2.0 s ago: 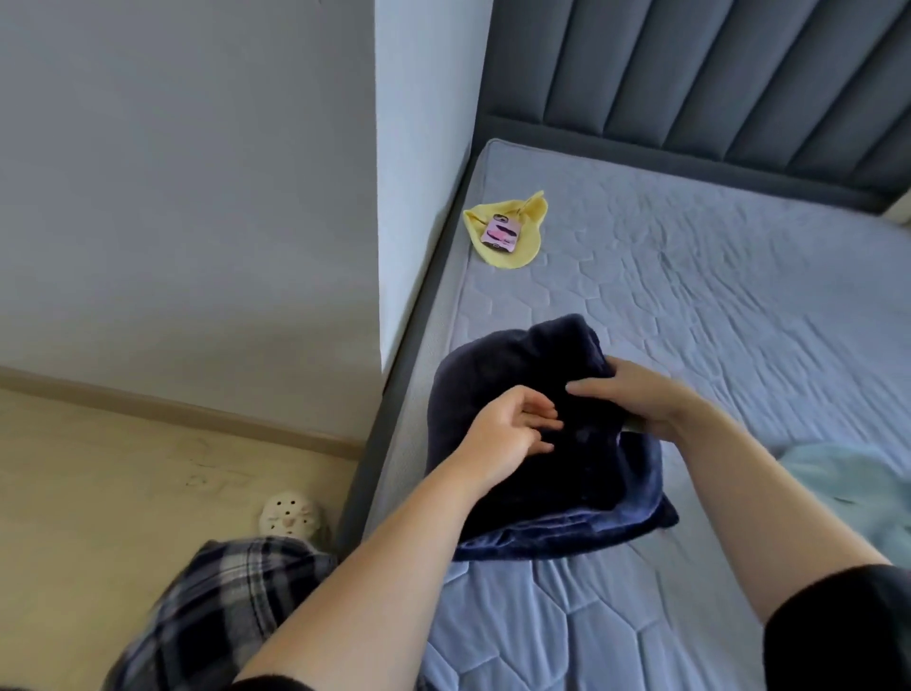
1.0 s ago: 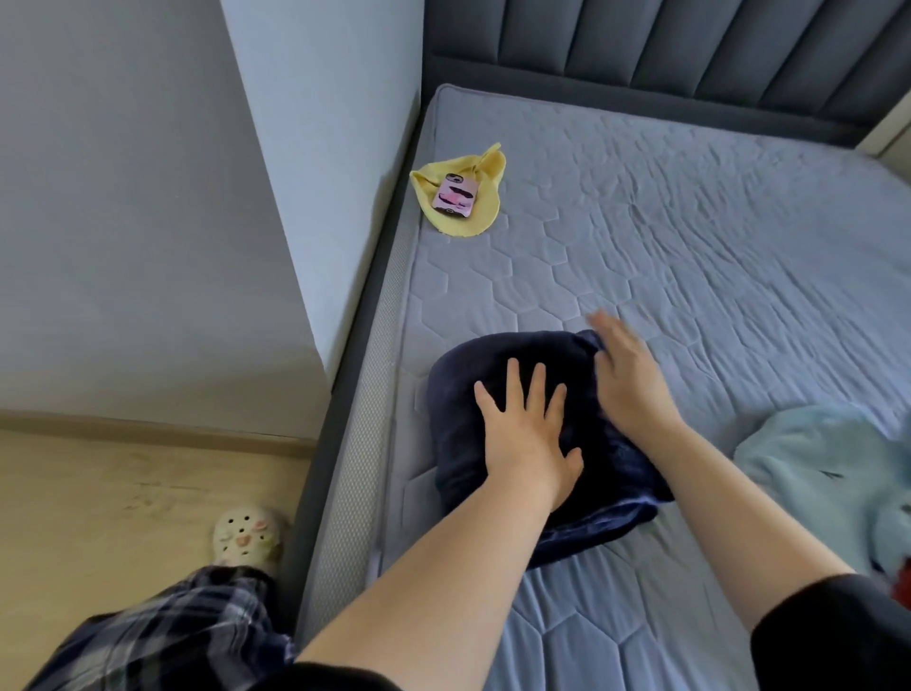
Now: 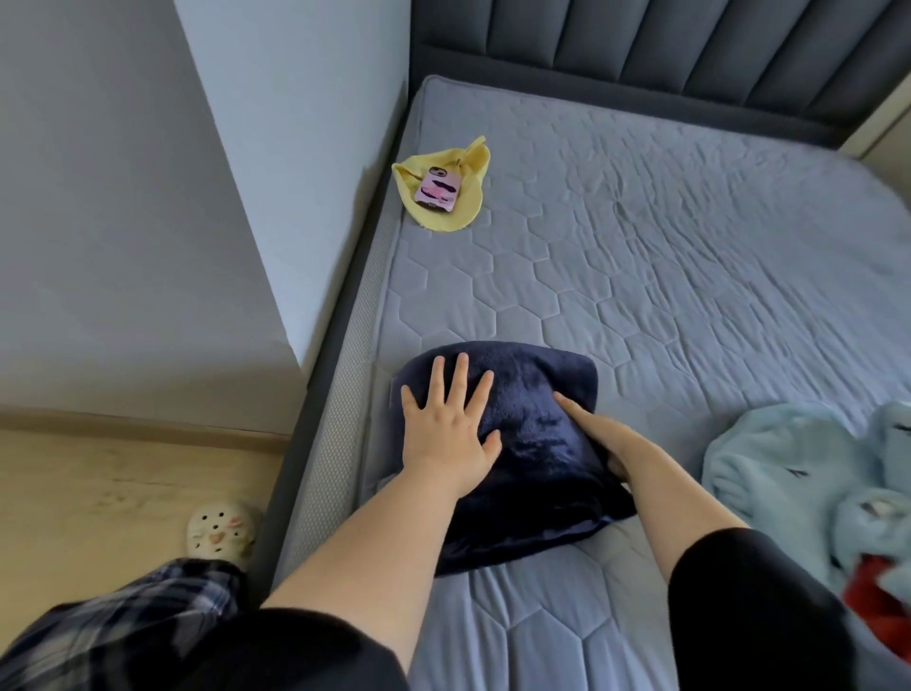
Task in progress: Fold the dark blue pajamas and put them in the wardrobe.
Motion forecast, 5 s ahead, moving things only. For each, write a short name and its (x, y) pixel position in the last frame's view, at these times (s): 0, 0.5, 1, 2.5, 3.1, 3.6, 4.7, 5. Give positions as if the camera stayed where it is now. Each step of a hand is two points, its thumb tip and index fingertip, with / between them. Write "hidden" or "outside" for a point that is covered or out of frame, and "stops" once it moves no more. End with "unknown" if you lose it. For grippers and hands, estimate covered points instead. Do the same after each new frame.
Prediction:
dark blue fleece pajamas: (512, 453) (408, 429) outside hidden hidden hidden hidden hidden
left hand: (497, 425)/(485, 365) (311, 427)/(360, 442) outside unknown
right hand: (545, 393)/(555, 431) (385, 356)/(428, 355) outside unknown

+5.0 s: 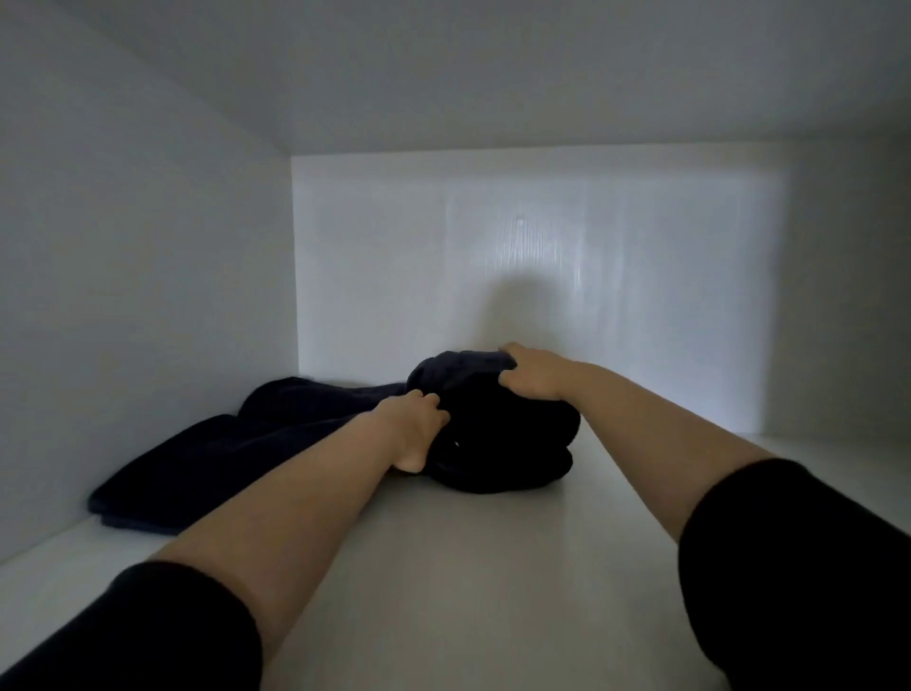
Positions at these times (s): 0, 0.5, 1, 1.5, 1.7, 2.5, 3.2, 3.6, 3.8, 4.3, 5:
dark blue fleece pajamas: (495, 425) (494, 432) (484, 433) (484, 437) (489, 428) (461, 442) (461, 442) hidden hidden hidden hidden
left hand: (419, 448)/(433, 429) (466, 365)/(467, 368) (461, 373)/(466, 356) (461, 378)/(464, 363) (464, 368)/(455, 366) (567, 456)/(552, 360) unknown
right hand: (497, 375)/(498, 352) (507, 373)/(498, 378) (494, 367)/(495, 365) (493, 375)/(493, 374) (504, 372)/(507, 363) (650, 442)/(660, 367) unknown

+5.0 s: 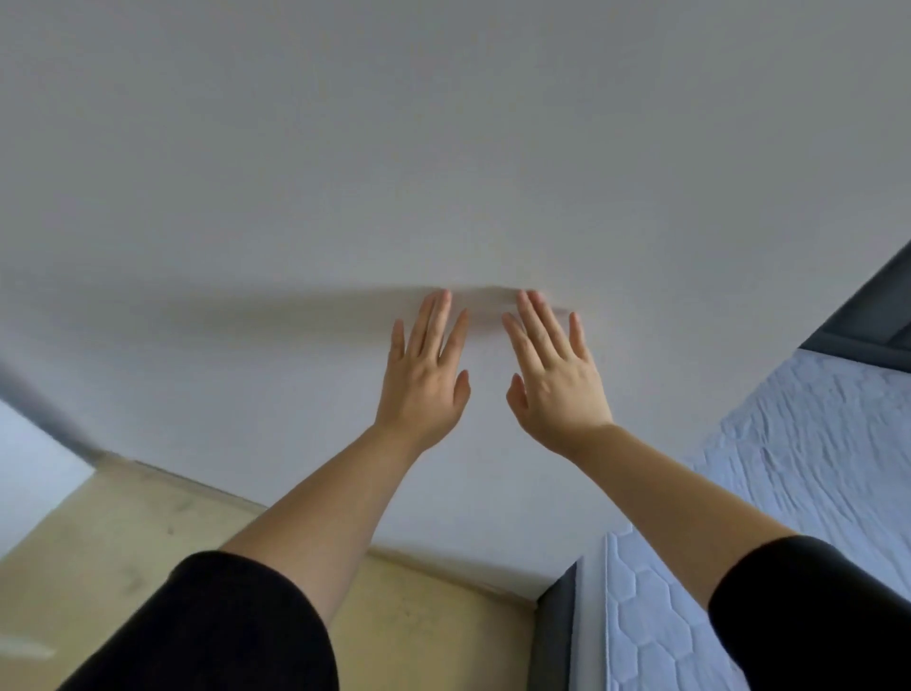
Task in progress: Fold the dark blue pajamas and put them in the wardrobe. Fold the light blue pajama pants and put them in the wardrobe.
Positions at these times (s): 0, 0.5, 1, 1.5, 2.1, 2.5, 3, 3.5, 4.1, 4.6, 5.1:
left hand: (461, 375)/(459, 314) (459, 513)/(452, 471) (531, 619)/(526, 581) outside/(665, 665) outside outside outside outside outside outside outside/(609, 674)
right hand: (523, 374)/(516, 313) (501, 510)/(488, 474) (574, 616)/(567, 580) outside/(713, 670) outside outside outside outside outside/(766, 682) outside outside

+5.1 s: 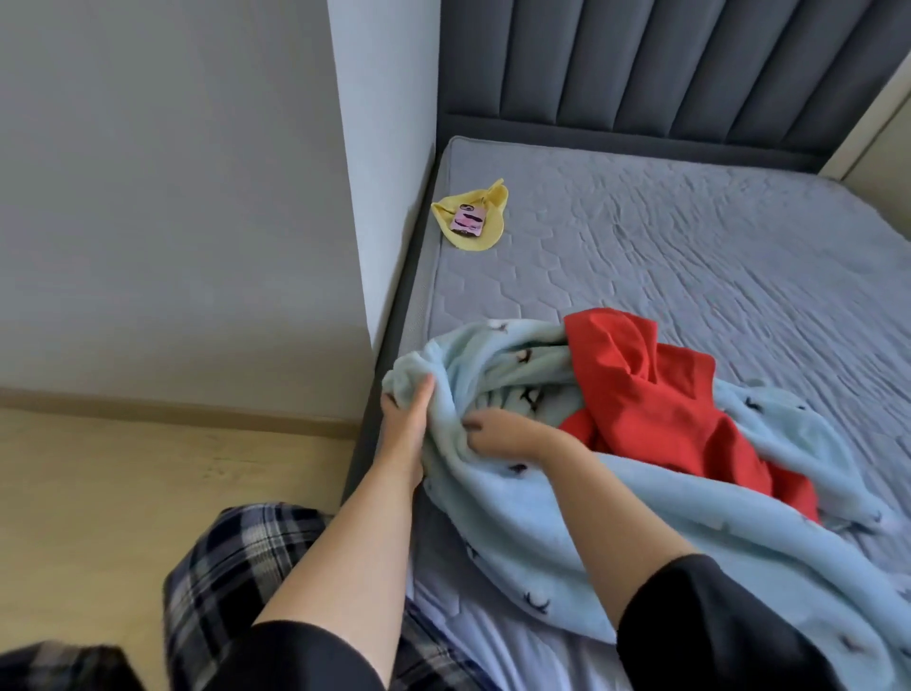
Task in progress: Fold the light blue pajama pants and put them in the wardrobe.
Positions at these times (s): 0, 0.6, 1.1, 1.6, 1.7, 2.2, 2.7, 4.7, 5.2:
light blue pajama pants: (527, 499) (548, 494) (563, 313) (364, 287) (370, 396) (443, 522) (457, 489) (490, 442) (457, 394)
red garment: (655, 406) (671, 418) (693, 289) (550, 259) (532, 335) (513, 410) (603, 397) (784, 365) (782, 352)
light blue pajama top: (790, 442) (790, 442) (790, 442) (790, 442) (790, 442) (790, 442) (790, 442) (849, 462) (848, 438)
left hand: (430, 369)/(403, 384) (449, 406)/(441, 389) (458, 93)/(449, 8) outside (274, 39)/outside (413, 418)/(440, 382) (515, 518)/(505, 420) (403, 380)/(405, 373) (373, 354)/(361, 360)
right hand: (470, 422)/(460, 430) (588, 398)/(581, 351) (611, 240)/(596, 202) (561, 149)/(543, 138) (544, 231)/(528, 219) (502, 415)/(487, 412) (529, 359)/(533, 312) (637, 401)/(654, 364) (618, 344)/(630, 353)

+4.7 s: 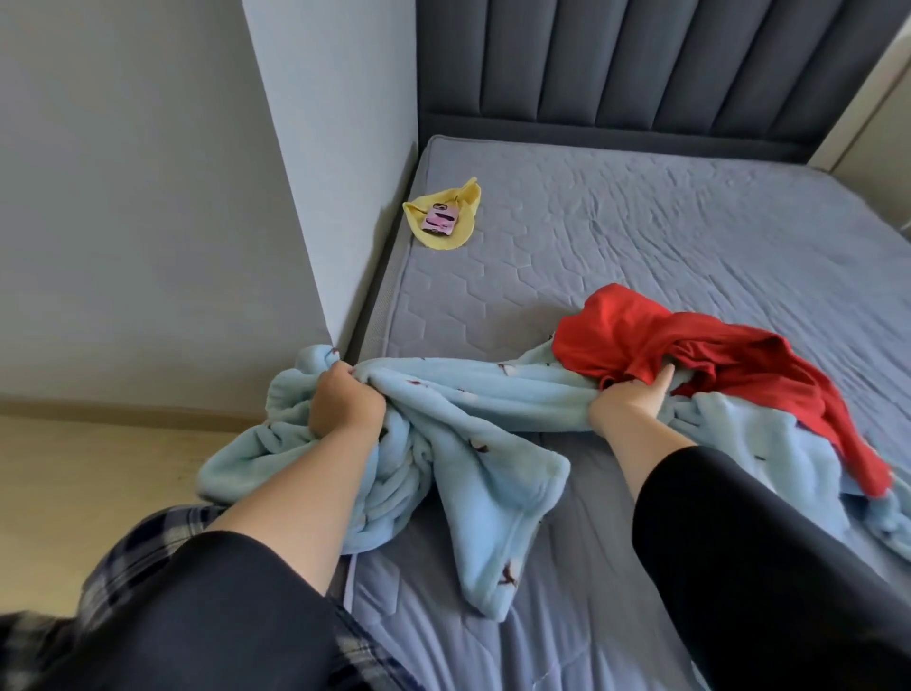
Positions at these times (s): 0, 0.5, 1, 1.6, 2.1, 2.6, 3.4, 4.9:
light blue pajama pants: (413, 442) (388, 395) (384, 415) (381, 432) (429, 416) (437, 424) (225, 283) outside
red garment: (712, 359) (700, 345) (611, 350) (611, 350) (611, 350) (611, 350) hidden hidden
light blue pajama top: (762, 456) (750, 432) (615, 444) (615, 444) (615, 444) (615, 444) hidden hidden
left hand: (347, 380)/(352, 374) (315, 356)/(307, 362) (262, 400)/(269, 392) (274, 390)/(288, 374) (380, 457)/(386, 427) (391, 485)/(392, 450) outside unknown
right hand: (588, 398)/(607, 360) (565, 340)/(582, 349) (517, 369)/(519, 357) (404, 425)/(398, 427) (480, 315)/(473, 287) (417, 459)/(421, 428) (16, 14)/outside outside

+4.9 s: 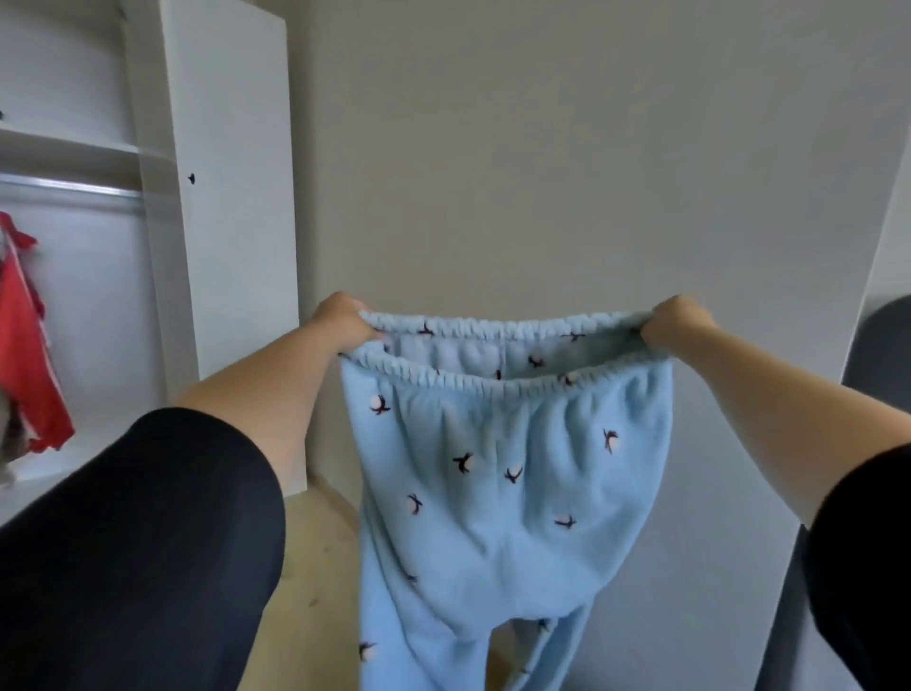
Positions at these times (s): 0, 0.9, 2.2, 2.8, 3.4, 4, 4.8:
light blue pajama pants: (505, 492) (516, 572) (537, 459) (515, 476) (531, 505) (529, 555) (533, 567)
left hand: (378, 336)/(371, 336) (388, 425)/(408, 420) (501, 332)/(519, 358) (516, 329)/(512, 328) (494, 423)/(499, 419) (500, 460)/(502, 456) (475, 429)/(473, 431)
right hand: (659, 322)/(659, 328) (640, 435)/(615, 429) (576, 307)/(545, 280) (573, 380)/(559, 386) (603, 339)/(586, 340) (594, 463)/(579, 464) (582, 429)/(585, 437)

